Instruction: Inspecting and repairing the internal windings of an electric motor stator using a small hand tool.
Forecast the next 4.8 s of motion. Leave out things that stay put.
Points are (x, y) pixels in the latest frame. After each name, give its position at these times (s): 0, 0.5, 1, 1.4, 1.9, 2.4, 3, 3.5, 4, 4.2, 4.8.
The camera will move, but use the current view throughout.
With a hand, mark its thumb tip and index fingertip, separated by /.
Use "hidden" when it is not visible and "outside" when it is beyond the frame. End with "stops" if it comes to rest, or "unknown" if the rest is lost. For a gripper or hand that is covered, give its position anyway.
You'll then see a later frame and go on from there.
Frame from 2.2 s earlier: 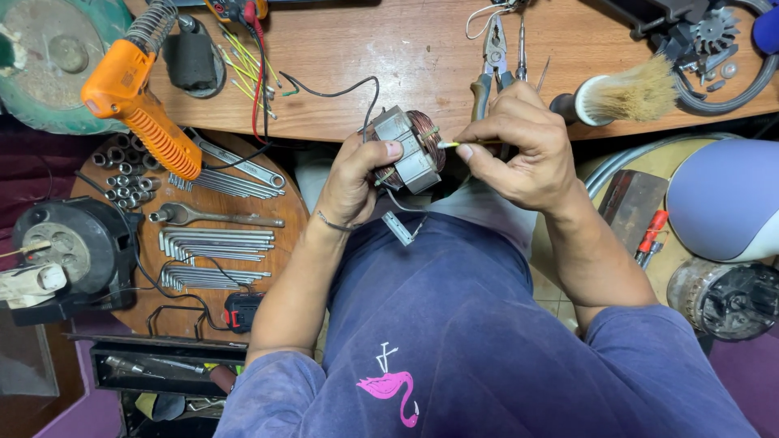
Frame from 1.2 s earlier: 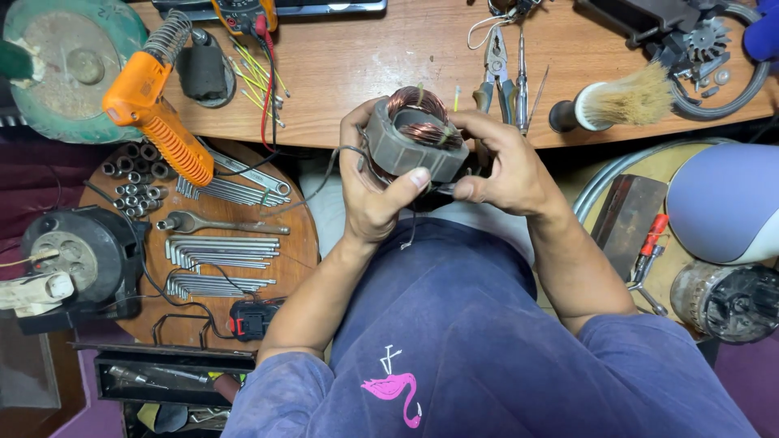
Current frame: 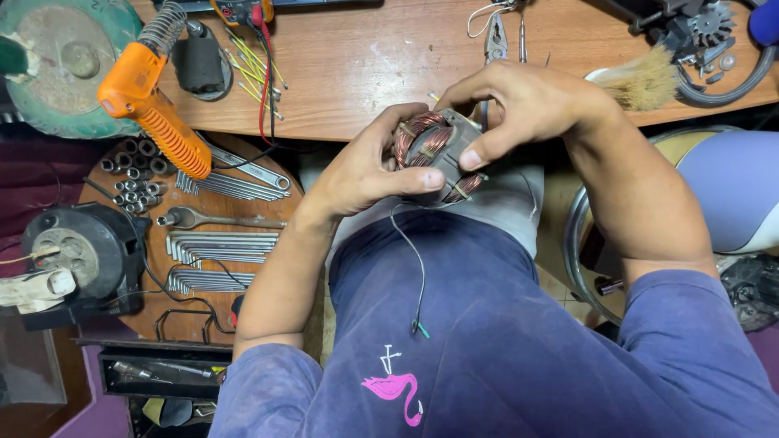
motor stator with copper windings and wires: (439, 156) (434, 158) (402, 133) (408, 134) (409, 135) (408, 133) (411, 133) (397, 138) (400, 133) stops
yellow cotton swab: (441, 102) (448, 118) (597, 22) (514, 123) (468, 124) (461, 127) (453, 132) (458, 140) (470, 144) (465, 140) (455, 134)
left hand: (435, 178)/(427, 107) (434, 186)/(422, 115) (408, 146)/(385, 88) (401, 137)/(400, 103) (409, 132)/(396, 102) (412, 133)/(393, 100) (412, 131)/(392, 100) (398, 137)/(372, 109) (415, 143)/(359, 115) (411, 137)/(355, 112) (414, 135)/(359, 109)
right hand: (467, 164)/(438, 131) (435, 165)/(446, 139) (571, 46)/(599, 9) (515, 129)/(504, 107) (459, 117)/(456, 114) (448, 123)/(447, 116) (451, 120)/(445, 119) (455, 139)/(461, 137) (459, 137)/(462, 143) (457, 132)/(455, 137) (451, 129)/(453, 133)

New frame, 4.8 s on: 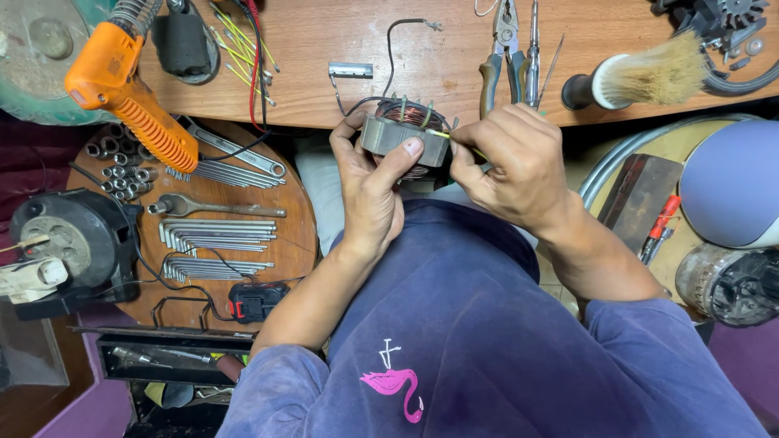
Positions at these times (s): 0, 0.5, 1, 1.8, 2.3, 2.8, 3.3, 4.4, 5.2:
yellow cotton swab: (460, 142) (485, 135) (459, 141) (458, 139) (460, 141) (458, 141) (456, 140) stops
left hand: (417, 140)/(360, 111) (403, 138)/(368, 121) (410, 140)/(371, 121) (409, 142)/(373, 121) (409, 143)/(369, 115) (409, 142)/(364, 112) stops
right hand: (457, 138)/(458, 141) (475, 128)/(471, 129) (462, 133)/(469, 140) (460, 135)/(462, 141) (462, 137)/(466, 147) (461, 138)/(464, 148) (461, 135)/(464, 147) (451, 137)/(457, 144) (450, 137)/(459, 137)

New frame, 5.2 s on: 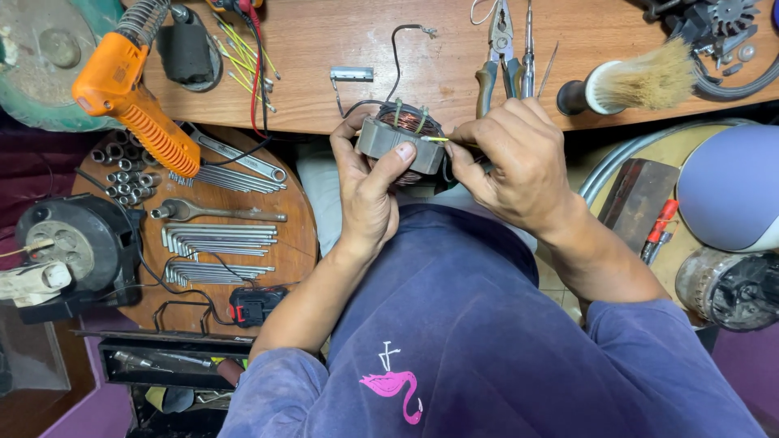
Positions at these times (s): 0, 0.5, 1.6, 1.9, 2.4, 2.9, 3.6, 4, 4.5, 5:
motor stator with copper windings and wires: (402, 142) (395, 145) (420, 156) stops
yellow cotton swab: (452, 140) (491, 137) (471, 147) (471, 150) (480, 151) (478, 146) (483, 159) (484, 153) (478, 151) (481, 129)
left hand: (408, 145)/(363, 114) (388, 137)/(375, 117) (409, 142)/(430, 127) (410, 145)/(432, 128) (415, 160)/(409, 122) (418, 161)/(406, 122) (422, 160)/(404, 117) (422, 157)/(401, 119) (423, 154)/(398, 118) (423, 155)/(403, 122)
right hand: (449, 140)/(457, 139) (487, 133)/(488, 133) (458, 147)/(464, 148) (460, 148)/(463, 151) (472, 145)/(481, 146) (472, 145)/(482, 147) (475, 154)/(485, 151) (462, 149)/(471, 148) (462, 149)/(462, 142) (467, 137)/(472, 135)

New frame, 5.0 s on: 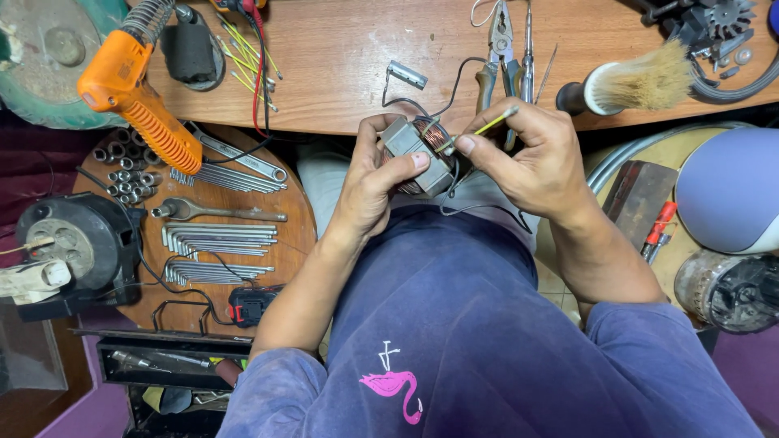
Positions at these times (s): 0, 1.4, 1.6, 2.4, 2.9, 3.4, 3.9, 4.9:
left hand: (422, 156)/(403, 123) (420, 155)/(407, 122) (420, 156)/(407, 125) (434, 167)/(402, 116) (432, 166)/(402, 115) (429, 165)/(401, 116) (438, 169)/(400, 116) (441, 173)/(391, 115)
right hand: (466, 138)/(471, 137) (468, 134)/(467, 129) (470, 142)/(468, 139) (466, 121)/(471, 126) (468, 133)/(467, 130) (461, 133)/(456, 128) (459, 139)/(460, 134) (457, 127)/(461, 130)

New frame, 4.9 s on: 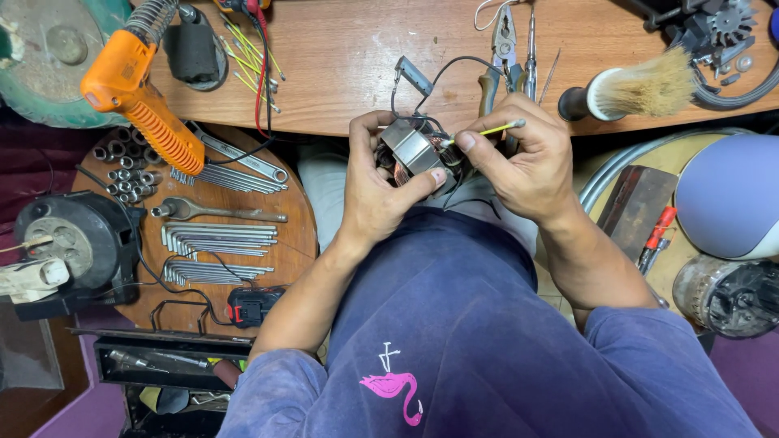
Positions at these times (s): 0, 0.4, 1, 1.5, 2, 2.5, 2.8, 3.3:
motor stator with copper windings and wires: (416, 153) (418, 154) (415, 155) (420, 155) (421, 164) (421, 164) (410, 156) (394, 166)
yellow cotton swab: (483, 133) (481, 131) (501, 135) (499, 124) (505, 130) (482, 131) (534, 107) (480, 81)
left hand: (443, 175)/(394, 118) (447, 176)/(397, 118) (436, 173)/(391, 116) (429, 169)/(396, 117) (400, 164)/(415, 117) (404, 167)/(414, 118) (378, 161)/(400, 135) (350, 162)/(374, 167)
right hand: (459, 130)/(463, 134) (456, 130)/(460, 132) (474, 132)/(477, 137) (478, 124)/(479, 129) (477, 135)/(485, 137) (461, 132)/(465, 140) (514, 106)/(520, 108) (462, 92)/(463, 82)

